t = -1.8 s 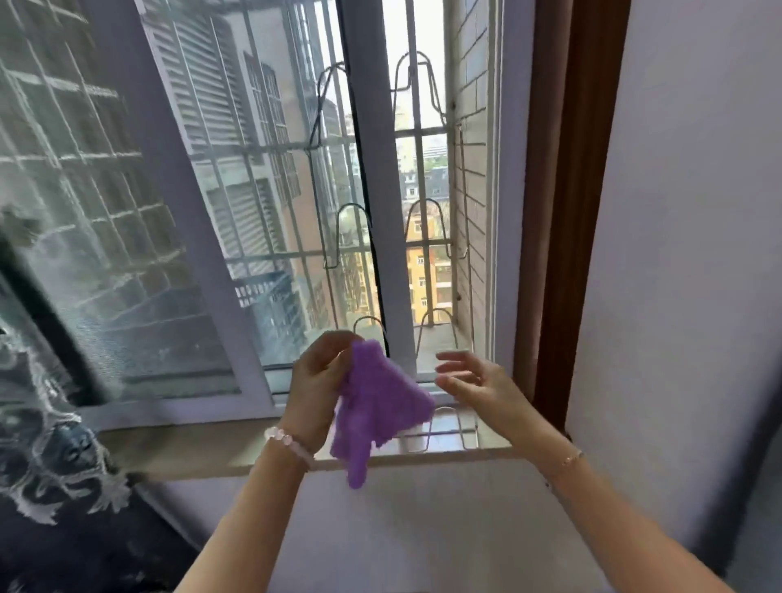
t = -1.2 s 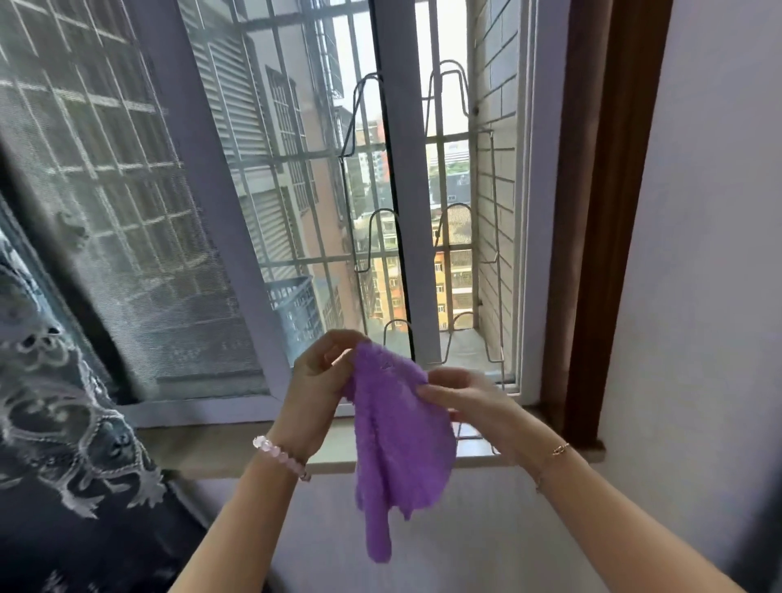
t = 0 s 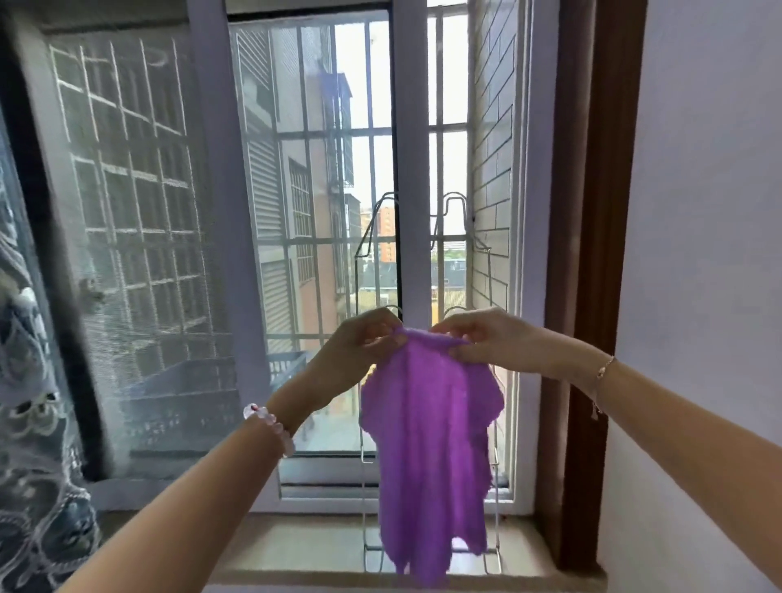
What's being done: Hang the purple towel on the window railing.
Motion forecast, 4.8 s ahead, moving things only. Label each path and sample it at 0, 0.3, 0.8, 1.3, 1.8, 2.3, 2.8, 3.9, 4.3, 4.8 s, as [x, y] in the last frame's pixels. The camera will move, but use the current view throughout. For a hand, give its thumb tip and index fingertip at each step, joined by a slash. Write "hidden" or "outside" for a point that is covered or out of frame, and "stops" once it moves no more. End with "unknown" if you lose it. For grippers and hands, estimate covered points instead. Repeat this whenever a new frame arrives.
purple towel: [431, 446] [423, 403] [438, 346] [410, 222] [412, 267] [413, 267] [415, 267] [412, 247] [418, 248] [424, 232]
left hand: [404, 336]/[403, 342] [392, 289]/[390, 292] [356, 335]/[363, 339] [341, 127]/[343, 126] [348, 204]/[343, 192] [340, 206]/[340, 204] [364, 241]/[361, 233] [361, 188]/[360, 189] [375, 204]/[378, 200] [368, 183]/[375, 187]
right hand: [442, 350]/[426, 339] [448, 300]/[456, 310] [454, 232]/[453, 236] [486, 117]/[486, 124] [473, 202]/[478, 197] [479, 169]/[487, 178] [465, 218]/[479, 210] [490, 181]/[479, 185] [456, 202]/[461, 192] [487, 171]/[468, 174]

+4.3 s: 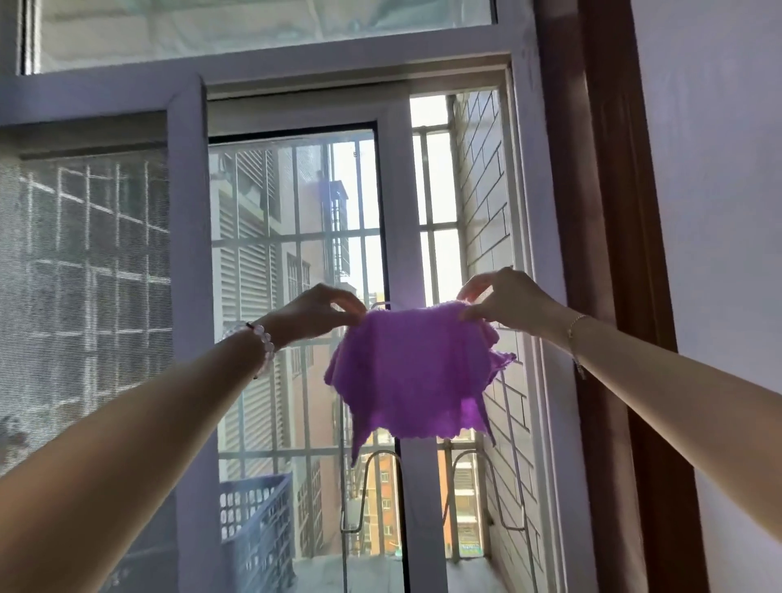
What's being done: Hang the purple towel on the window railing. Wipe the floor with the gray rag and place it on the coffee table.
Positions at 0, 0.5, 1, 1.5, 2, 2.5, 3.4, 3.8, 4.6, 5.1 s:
purple towel: [415, 370] [422, 350] [412, 362] [412, 362] [412, 362] [412, 362] [412, 362] [412, 362] hidden hidden
left hand: [361, 321]/[365, 315] [354, 297]/[361, 300] [341, 305]/[359, 297] [377, 399]/[387, 390] [440, 533]/[448, 542] outside unknown
right hand: [458, 316]/[462, 304] [490, 280]/[468, 283] [498, 291]/[478, 285] [461, 387]/[453, 394] [541, 489]/[526, 494] outside unknown

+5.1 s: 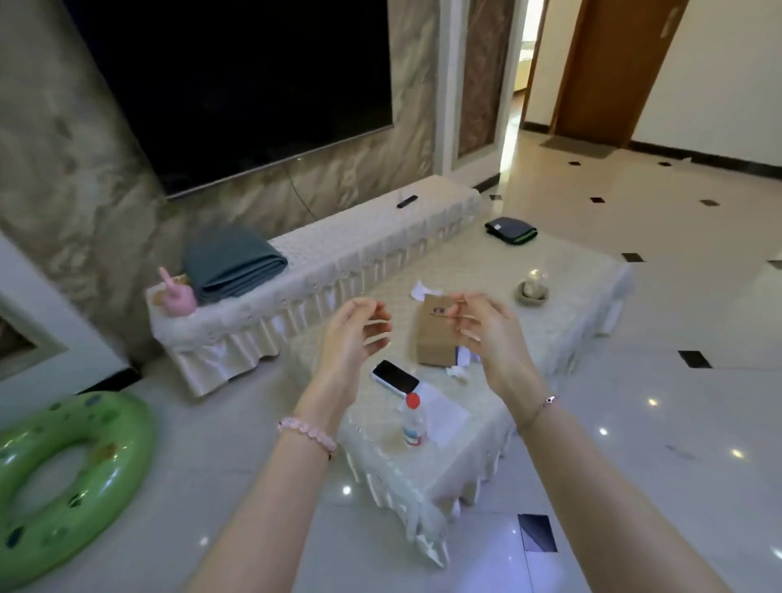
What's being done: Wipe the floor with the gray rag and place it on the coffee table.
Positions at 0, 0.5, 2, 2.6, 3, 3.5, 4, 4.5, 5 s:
gray and green folded rag: [511, 230] [511, 230] [511, 230] [511, 230] [511, 230] [522, 224] [590, 169] [699, 152] outside
left hand: [375, 302]/[384, 310] [556, 248]/[566, 250] [605, 156]/[611, 155] [546, 193]/[550, 192] [529, 222]/[533, 220] [532, 221]/[536, 220] [580, 162]/[585, 160] [675, 141]/[680, 142] outside
right hand: [463, 297]/[447, 299] [624, 252]/[616, 250] [638, 154]/[634, 154] [559, 189]/[557, 190] [533, 220]/[531, 222] [535, 216]/[536, 216] [602, 155]/[599, 155] [716, 138]/[709, 140] outside

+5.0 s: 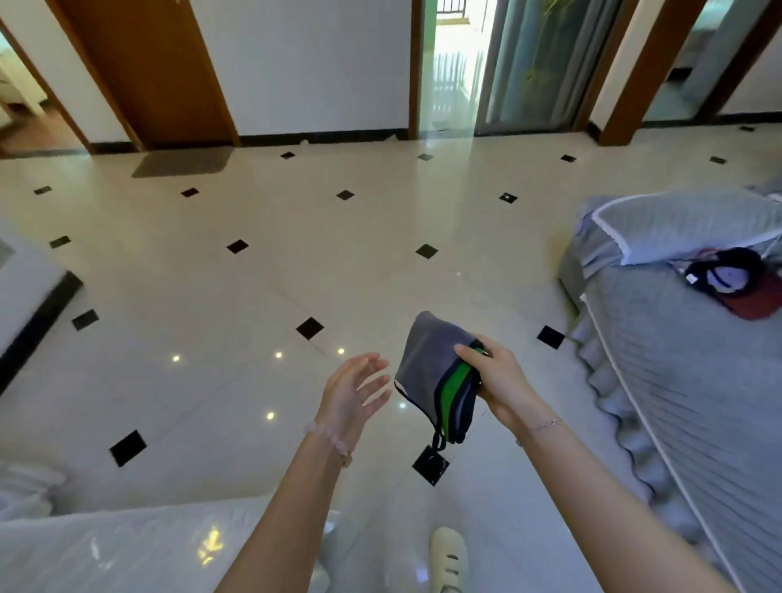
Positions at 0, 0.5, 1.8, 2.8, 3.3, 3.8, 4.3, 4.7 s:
gray and green folded rag: [439, 373] [506, 303] [410, 202] [363, 186] [373, 254] [369, 319] [393, 325] [377, 294]
left hand: [370, 358]/[381, 358] [436, 288]/[444, 290] [341, 183]/[346, 182] [335, 151]/[337, 150] [335, 217]/[336, 218] [341, 276]/[341, 277] [351, 288]/[351, 290] [358, 284]/[360, 286]
right hand: [455, 346]/[448, 342] [515, 289]/[513, 284] [421, 192]/[422, 192] [378, 182]/[381, 184] [376, 254]/[381, 256] [359, 319]/[370, 320] [384, 323]/[395, 327] [369, 296]/[379, 295]

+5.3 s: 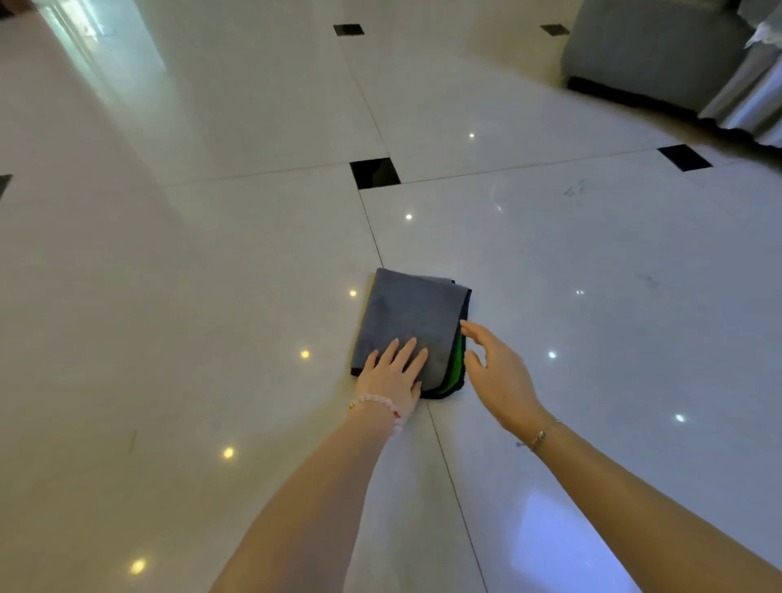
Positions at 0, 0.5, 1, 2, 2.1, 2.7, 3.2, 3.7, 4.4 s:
gray and green folded rag: [412, 330] [132, 346] [184, 370] outside outside outside outside outside outside
left hand: [421, 375]/[423, 342] [163, 383]/[156, 353] [203, 421]/[217, 388] outside [12, 412]/[3, 391] [28, 386]/[12, 372] [9, 402]/outside [30, 450]/[26, 422] outside
right hand: [466, 345]/[462, 317] [357, 341]/[348, 315] [304, 331]/[299, 314] [222, 324]/[213, 308] [217, 323]/[210, 306] [202, 324]/[193, 309] [186, 316]/[180, 310] [167, 322]/[160, 323] [114, 274]/[116, 282]

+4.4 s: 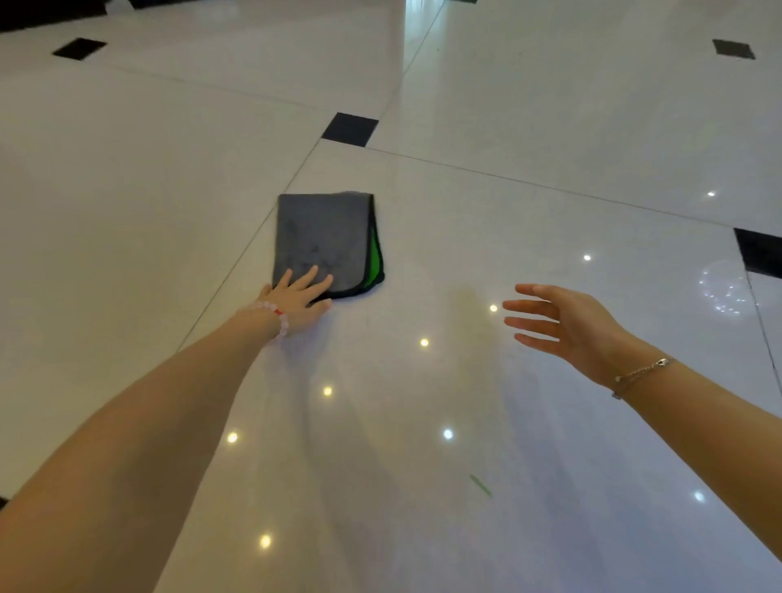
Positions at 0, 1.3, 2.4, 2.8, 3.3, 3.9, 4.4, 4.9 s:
gray and green folded rag: [326, 245] [446, 433] outside outside outside outside [736, 384] [515, 246]
left hand: [330, 298]/[327, 273] [443, 562]/[442, 489] outside outside outside outside [742, 438]/[744, 397] [516, 286]/[519, 258]
right hand: [534, 290]/[512, 291] [503, 456]/[479, 428] outside outside outside outside outside outside/[779, 325]

